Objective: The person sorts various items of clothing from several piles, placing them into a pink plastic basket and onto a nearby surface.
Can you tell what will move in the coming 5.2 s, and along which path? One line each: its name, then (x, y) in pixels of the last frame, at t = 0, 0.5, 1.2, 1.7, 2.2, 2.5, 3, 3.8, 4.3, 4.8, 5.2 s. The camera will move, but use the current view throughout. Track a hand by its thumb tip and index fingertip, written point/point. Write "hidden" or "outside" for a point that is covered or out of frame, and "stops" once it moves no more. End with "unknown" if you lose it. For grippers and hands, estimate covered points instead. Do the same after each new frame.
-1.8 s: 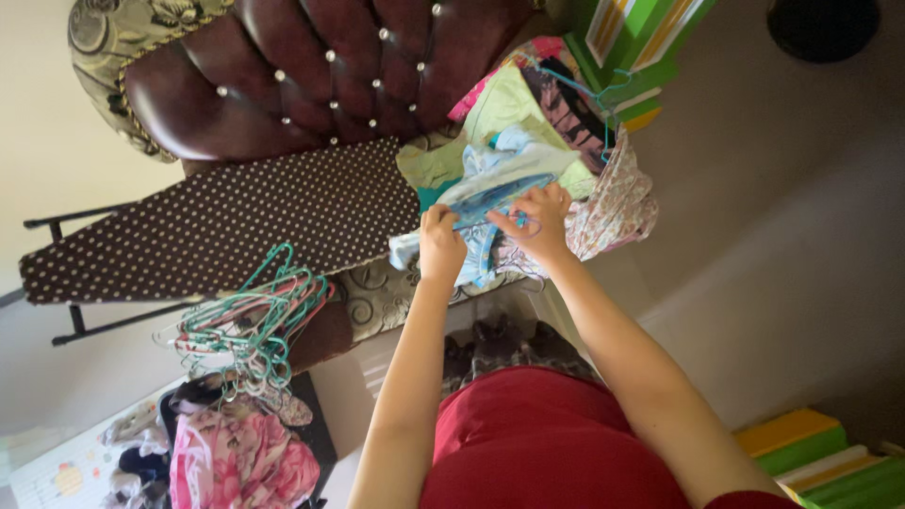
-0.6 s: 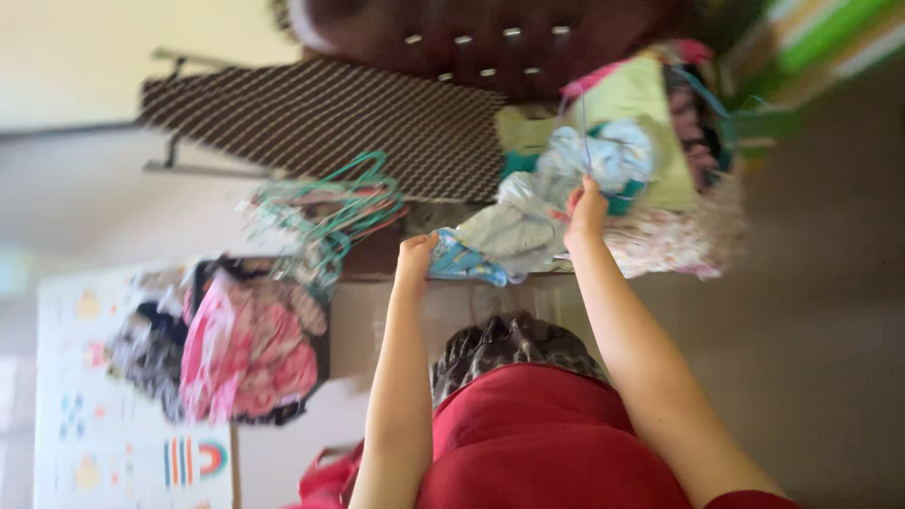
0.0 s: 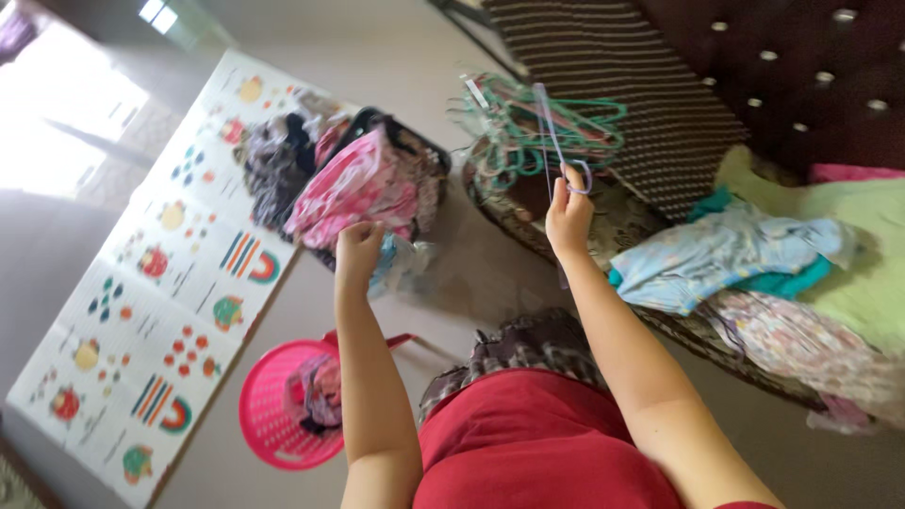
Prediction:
light blue cartoon-print shirt: (399, 264) (359, 260) (386, 244) (388, 264) (359, 281) (367, 279) (368, 277) (376, 273) (384, 262) (400, 293) (395, 292)
thin lavender hanger: (554, 156) (465, 121) hidden hidden hidden hidden hidden hidden hidden hidden hidden
left hand: (381, 226)/(381, 237) (333, 231)/(329, 232) (362, 216)/(365, 219) (344, 271)/(342, 261) (329, 276)/(332, 266) (355, 287)/(347, 274) (342, 272)/(346, 270) (376, 287)/(367, 278) (372, 271)/(368, 262) (353, 296)/(354, 282) (376, 296)/(366, 284)
right hand: (560, 177)/(563, 164) (484, 152)/(465, 128) (467, 180)/(457, 161) (377, 245)/(379, 234) (364, 273)/(364, 258) (369, 258)/(358, 257) (373, 241)/(370, 240) (378, 229)/(379, 234) (391, 264)/(386, 224) (388, 255)/(394, 245) (398, 276)/(391, 274)

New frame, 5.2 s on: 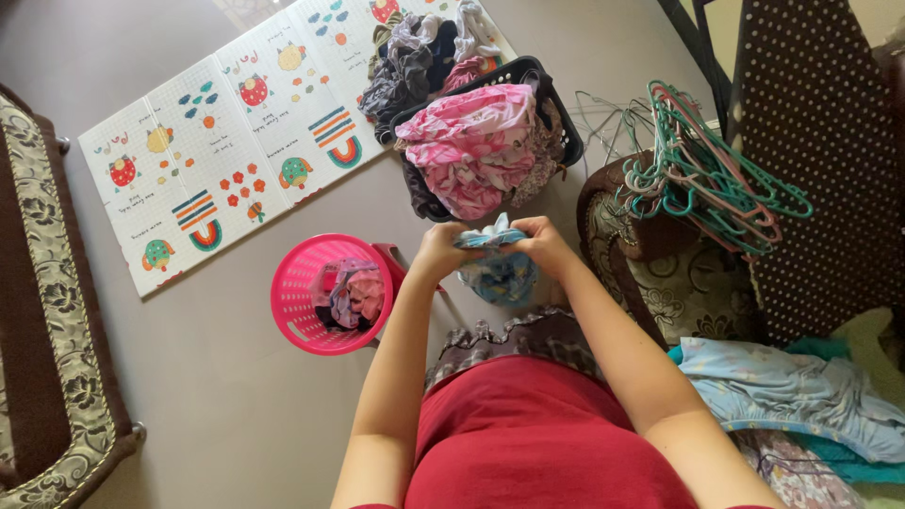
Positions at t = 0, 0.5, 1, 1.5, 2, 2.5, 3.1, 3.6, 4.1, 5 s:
light blue cartoon-print shirt: (495, 262) (485, 257) (496, 252) (481, 241) (499, 214) (502, 248) (510, 243) (489, 251) (528, 235) (510, 246)
left hand: (475, 256)/(470, 238) (480, 238)/(488, 233) (471, 230)/(480, 231) (480, 264)/(455, 215) (482, 221)/(482, 231) (450, 219)/(428, 205) (443, 209)/(447, 217) (445, 203)/(457, 207) (502, 250)/(497, 230) (462, 225)/(460, 226)
right hand: (506, 249)/(501, 243) (498, 258)/(490, 233) (515, 222)/(513, 215) (503, 222)/(495, 224) (512, 201)/(513, 181) (548, 232)/(543, 225) (587, 203)/(572, 205) (539, 227)/(538, 226) (535, 203)/(521, 201) (561, 236)/(573, 223)

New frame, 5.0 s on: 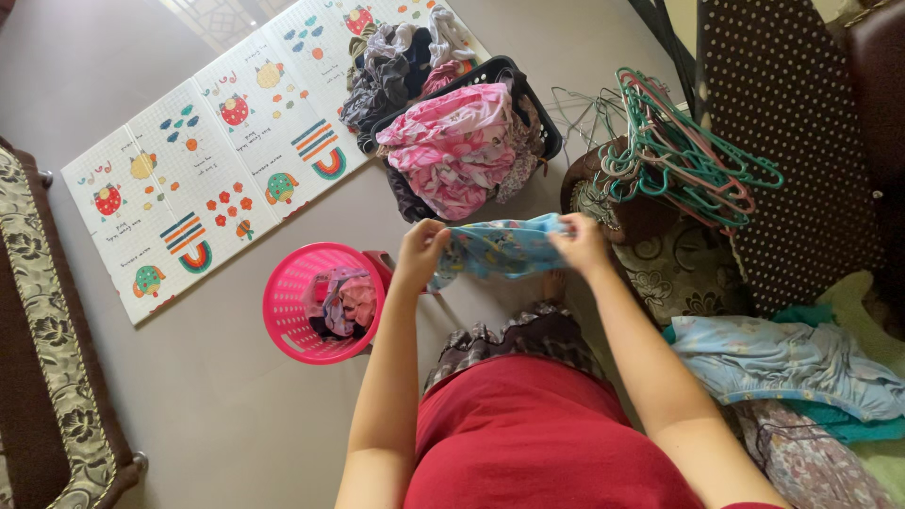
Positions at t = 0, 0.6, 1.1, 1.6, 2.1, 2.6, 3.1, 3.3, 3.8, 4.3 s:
light blue cartoon-print shirt: (498, 247) (488, 249) (484, 243) (472, 271) (472, 213) (487, 120) (470, 96) stops
left hand: (448, 231)/(446, 233) (446, 250)/(435, 247) (452, 223)/(455, 227) (392, 211)/(398, 216) (376, 178)/(383, 180) (412, 157)/(412, 152) (444, 185)/(446, 182) (462, 193)/(464, 190) (598, 238)/(598, 235) (702, 296)/(697, 291)
right hand: (549, 233)/(560, 219) (543, 207)/(541, 208) (510, 251)/(509, 226) (503, 259)/(510, 249) (518, 170)/(523, 173) (492, 162)/(481, 142) (500, 203)/(503, 197) (516, 211)/(519, 206) (660, 281)/(665, 279) (767, 349)/(774, 344)

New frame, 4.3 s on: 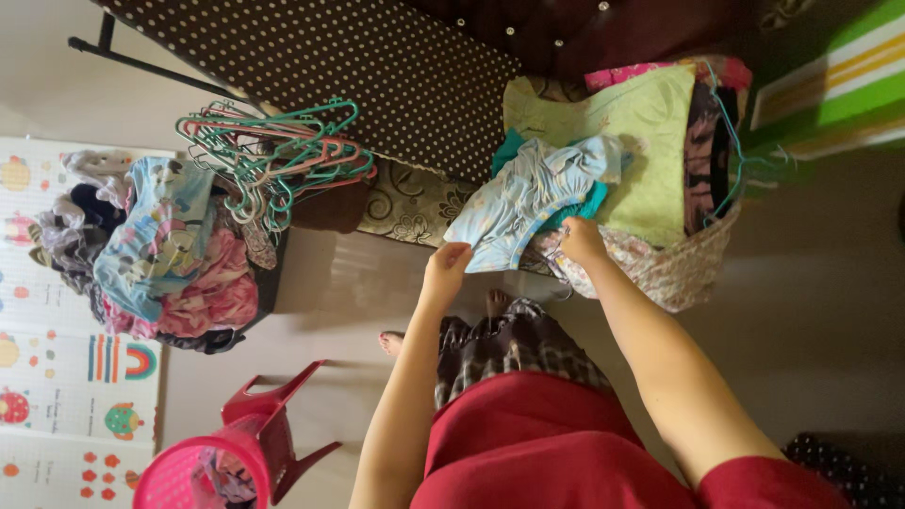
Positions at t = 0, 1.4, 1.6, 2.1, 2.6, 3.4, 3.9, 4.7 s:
light blue cartoon-print pants: (534, 198) (496, 219) (493, 234) (497, 235) (531, 165) (510, 100) (468, 196) (370, 383)
thin dark wire hanger: (559, 254) (457, 240) (445, 251) (442, 256) (576, 121) (519, 40) (415, 188) (358, 310)
teal garment: (566, 205) (566, 205) (566, 205) (566, 205) (492, 255) (542, 275) stops
left hand: (469, 253)/(467, 249) (426, 251)/(419, 249) (423, 247)/(414, 246) (428, 256)/(427, 261) (481, 231)/(451, 209) (432, 244)/(425, 234) (398, 284)/(395, 285) (304, 430)/(301, 424)
right hand: (562, 230)/(563, 220) (472, 247)/(480, 250) (462, 255)/(468, 261) (461, 259)/(471, 261) (586, 159)/(587, 169) (522, 105)/(522, 106) (384, 270)/(392, 262) (318, 319)/(319, 340)

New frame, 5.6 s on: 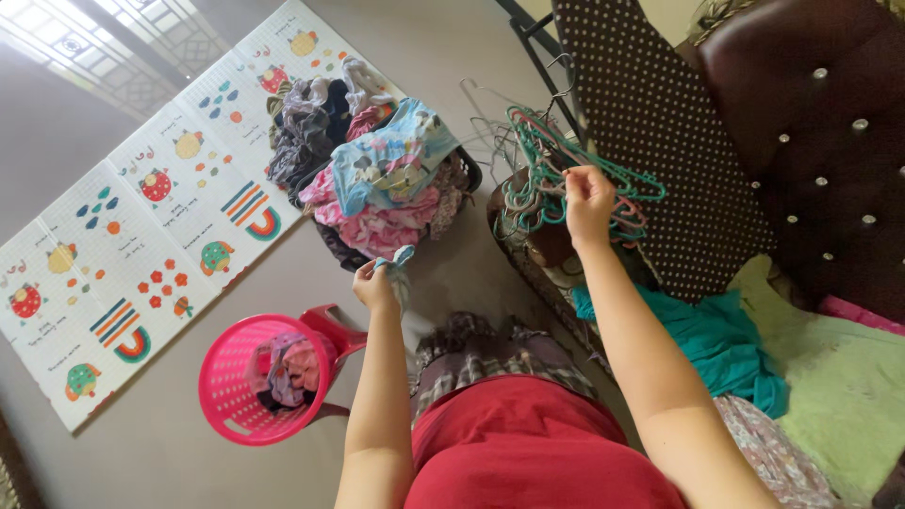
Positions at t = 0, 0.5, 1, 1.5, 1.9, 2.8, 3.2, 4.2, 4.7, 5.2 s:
light blue cartoon-print pants: (397, 276) (437, 235) (439, 249) (425, 253) (440, 239) (424, 253) (422, 249) (445, 256) (439, 247) (443, 245)
thin dark wire hanger: (563, 141) (562, 174) (564, 181) (558, 174) hidden hidden hidden hidden hidden hidden
left hand: (382, 261)/(376, 260) (409, 246)/(399, 239) (413, 243)/(406, 238) (404, 234)/(403, 233) (447, 237)/(438, 237) (397, 249)/(398, 231) (392, 258)/(371, 245) (432, 259)/(422, 245) (424, 253)/(406, 228) (419, 260)/(417, 243)
right hand: (568, 176)/(565, 178) (563, 200)/(560, 203) (555, 203)/(568, 184) (577, 206)/(584, 191) (440, 246)/(439, 223) (431, 244)/(433, 238) (443, 224)/(430, 223) (447, 226)/(448, 226) (453, 229)/(449, 219) (480, 212)/(473, 201)

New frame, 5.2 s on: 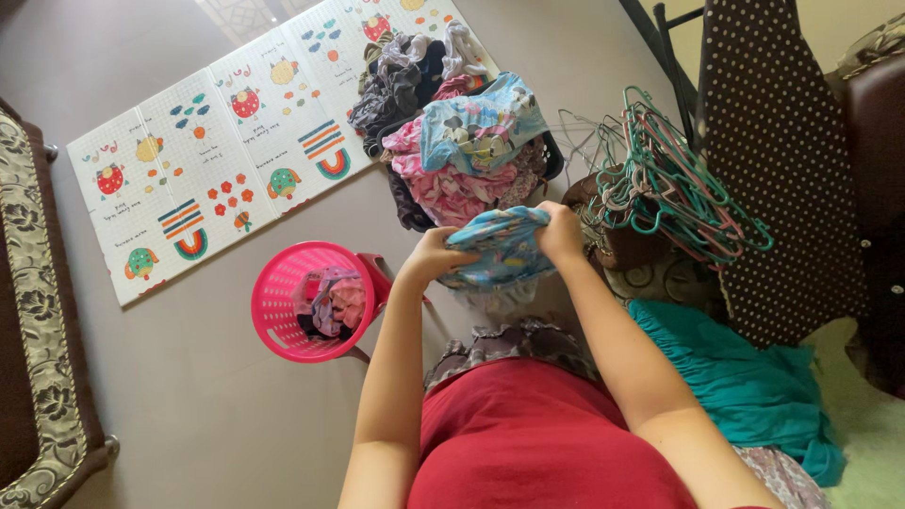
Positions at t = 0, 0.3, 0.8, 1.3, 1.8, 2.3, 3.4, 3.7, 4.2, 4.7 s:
light blue cartoon-print pants: (496, 250) (501, 247) (498, 253) (481, 249) (490, 234) (496, 250) (468, 278) (467, 275) (520, 277) (511, 266)
left hand: (471, 260)/(471, 243) (476, 278)/(453, 213) (474, 226)/(478, 222) (484, 230)/(485, 228) (382, 250)/(370, 233) (488, 239)/(482, 211) (475, 239)/(482, 242) (438, 231)/(423, 217) (503, 283)/(500, 270) (457, 255)/(461, 256)
right hand: (539, 225)/(534, 213) (521, 223)/(512, 215) (519, 234)/(528, 215) (495, 258)/(486, 252) (610, 188)/(608, 199) (487, 247)/(482, 241) (491, 280)/(488, 264) (514, 256)/(510, 256) (514, 218)/(505, 234) (568, 213)/(558, 226)

